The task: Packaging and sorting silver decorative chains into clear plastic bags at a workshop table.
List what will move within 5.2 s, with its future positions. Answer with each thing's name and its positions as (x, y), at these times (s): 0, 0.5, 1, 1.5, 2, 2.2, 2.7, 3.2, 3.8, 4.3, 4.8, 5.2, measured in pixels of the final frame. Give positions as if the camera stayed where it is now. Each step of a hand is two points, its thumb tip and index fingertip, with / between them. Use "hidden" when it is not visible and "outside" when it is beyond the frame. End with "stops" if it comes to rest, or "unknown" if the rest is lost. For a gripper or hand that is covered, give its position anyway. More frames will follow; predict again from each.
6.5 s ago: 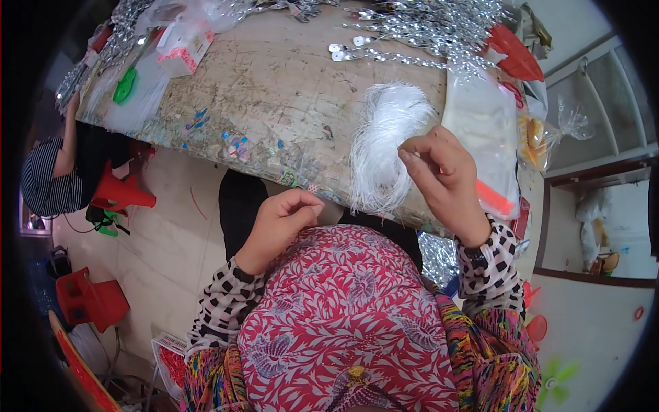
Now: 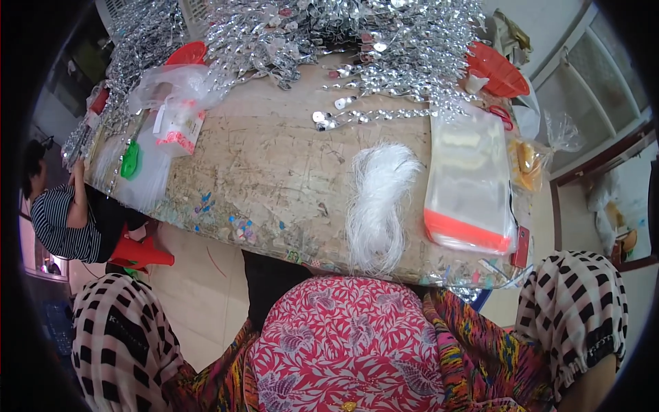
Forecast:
bunch of twisted silver strips: (373, 116) (373, 116) (373, 116) (373, 116) (371, 106) (367, 102) (336, 129) stops
twisted silver strip: (379, 98) (379, 98) (379, 98) (379, 98) (379, 98) (379, 98) (379, 98) (382, 94) (358, 140) (356, 143) stops

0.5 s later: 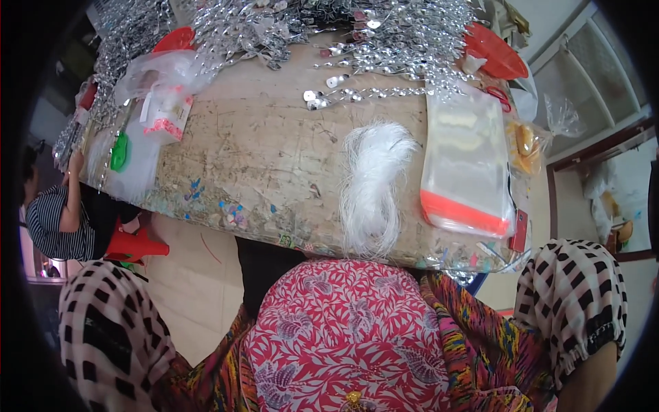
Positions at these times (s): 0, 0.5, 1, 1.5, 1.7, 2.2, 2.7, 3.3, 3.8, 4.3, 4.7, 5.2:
bunch of twisted silver strips: (366, 94) (366, 94) (366, 94) (358, 85) (354, 80) (321, 109) (321, 107) (322, 108) (321, 109) (322, 108) (321, 110) (319, 114)
twisted silver strip: (371, 75) (371, 75) (371, 75) (371, 75) (371, 75) (371, 75) (370, 72) (346, 120) (343, 123) (340, 122) (341, 124) hidden

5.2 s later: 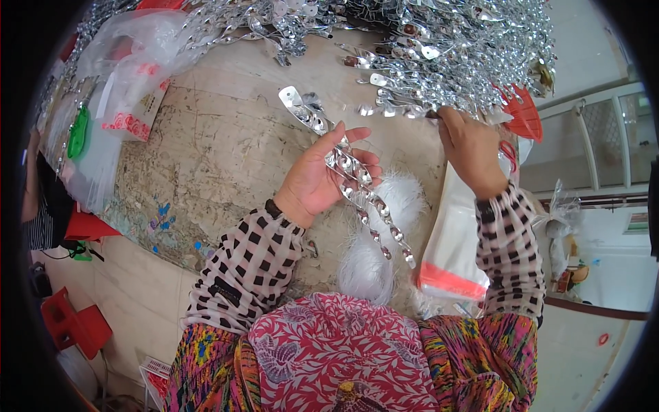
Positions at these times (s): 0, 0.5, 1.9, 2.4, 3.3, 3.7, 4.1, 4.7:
bunch of twisted silver strips: (348, 169) (356, 189) (360, 181) (358, 181) stops
twisted silver strip: (427, 113) (372, 189) (369, 178) (368, 177) (366, 175) hidden hidden hidden
twisted silver strip: hidden hidden (446, 113) (444, 117) (438, 170) (415, 179) (394, 183) (377, 183)
left hand: (337, 126)/(366, 135) (348, 126)/(386, 146) (358, 142)/(383, 150) unknown
right hand: (445, 124)/(445, 118) (406, 188)/(388, 177) (443, 108)/(443, 101) (440, 109)/(442, 105) (430, 154)/(437, 163) (418, 178)/(418, 198) (399, 185)/(394, 200) (379, 193)/(372, 200)

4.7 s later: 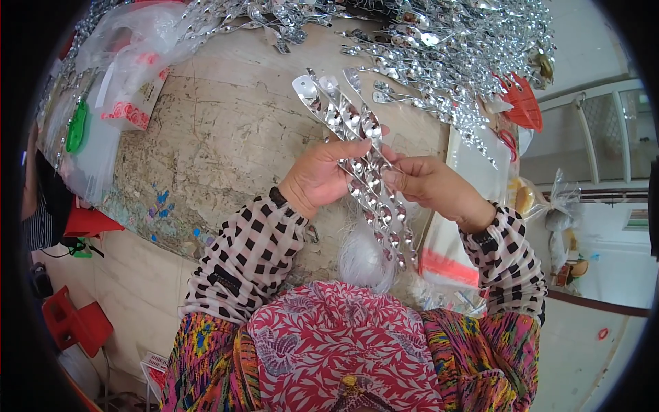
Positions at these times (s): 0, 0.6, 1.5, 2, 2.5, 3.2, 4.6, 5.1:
bunch of twisted silver strips: (366, 165) (347, 221) (277, 212) (264, 207) (269, 207) (322, 206) stops
twisted silver strip: (383, 165) (360, 212) hidden hidden hidden hidden hidden hidden
left hand: (365, 141)/(386, 133) (287, 153)/(339, 122) (297, 202)/(277, 166) (283, 182)/(244, 141) (271, 178)/(242, 144) (389, 244)/(394, 202) (407, 165)/(404, 157) (439, 106)/(434, 110)
right hand: (386, 175)/(378, 183) (541, 252)/(529, 240) (488, 267)/(476, 263) (482, 255)/(471, 253) (493, 222)/(479, 220) (459, 250)/(438, 255) (479, 234)/(473, 237) (475, 219)/(471, 220)

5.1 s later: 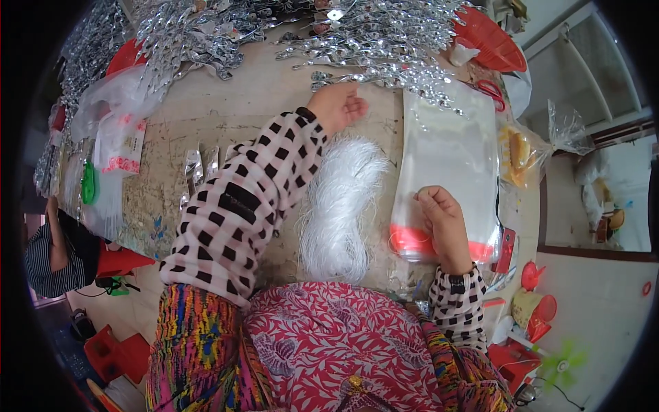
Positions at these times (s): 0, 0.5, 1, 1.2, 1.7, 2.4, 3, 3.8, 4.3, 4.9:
small bunch of twisted silver strips: (383, 79) (393, 72) (394, 83) (381, 102) (393, 92) (404, 84) (361, 80) (346, 67) (354, 65) (340, 91)
left hand: (356, 82)/(357, 89) (360, 75)/(358, 66) (360, 88)/(363, 74) (346, 103)/(347, 92) (357, 99)/(364, 85) (366, 78)/(375, 67) (307, 70)/(321, 52) (298, 58)/(309, 42) (311, 53)/(318, 41) (274, 66)/(295, 44)
right hand: (424, 195)/(419, 198) (430, 189)/(424, 190) (427, 190)/(422, 192) (426, 188)/(421, 192) (425, 187)/(419, 191) (430, 187)/(424, 191) (430, 186)/(425, 187) (426, 180)/(421, 184) (426, 181)/(421, 183) (423, 192)/(419, 193)

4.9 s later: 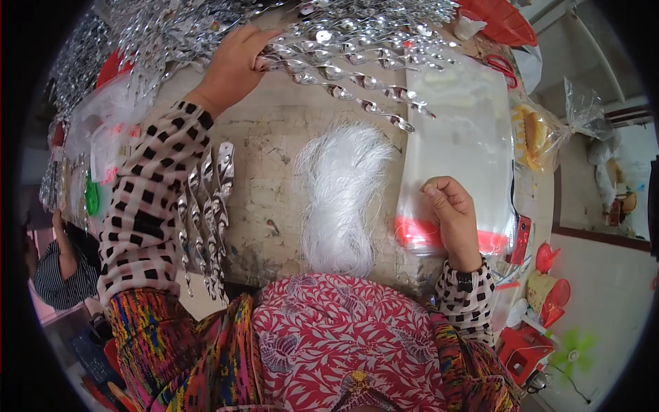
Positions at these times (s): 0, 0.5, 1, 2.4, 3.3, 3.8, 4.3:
bunch of twisted silver strips: (208, 214) (208, 214) (208, 214) (226, 226) (204, 251) hidden hidden
small bunch of twisted silver strips: (335, 77) (214, 213) (216, 283) (234, 254) (206, 250) hidden hidden
twisted silver strip: hidden hidden hidden hidden (383, 43) (383, 43) (397, 37)
left hand: (260, 57)/(279, 31) (150, 172)/(154, 159) (173, 232)/(180, 231) (247, 226)/(186, 193) (230, 212)/(202, 166) (343, 56)/(350, 40) (350, 45)/(353, 39)
right hand: (430, 188)/(426, 189) (434, 213)/(427, 213) (433, 214)/(427, 213) unknown

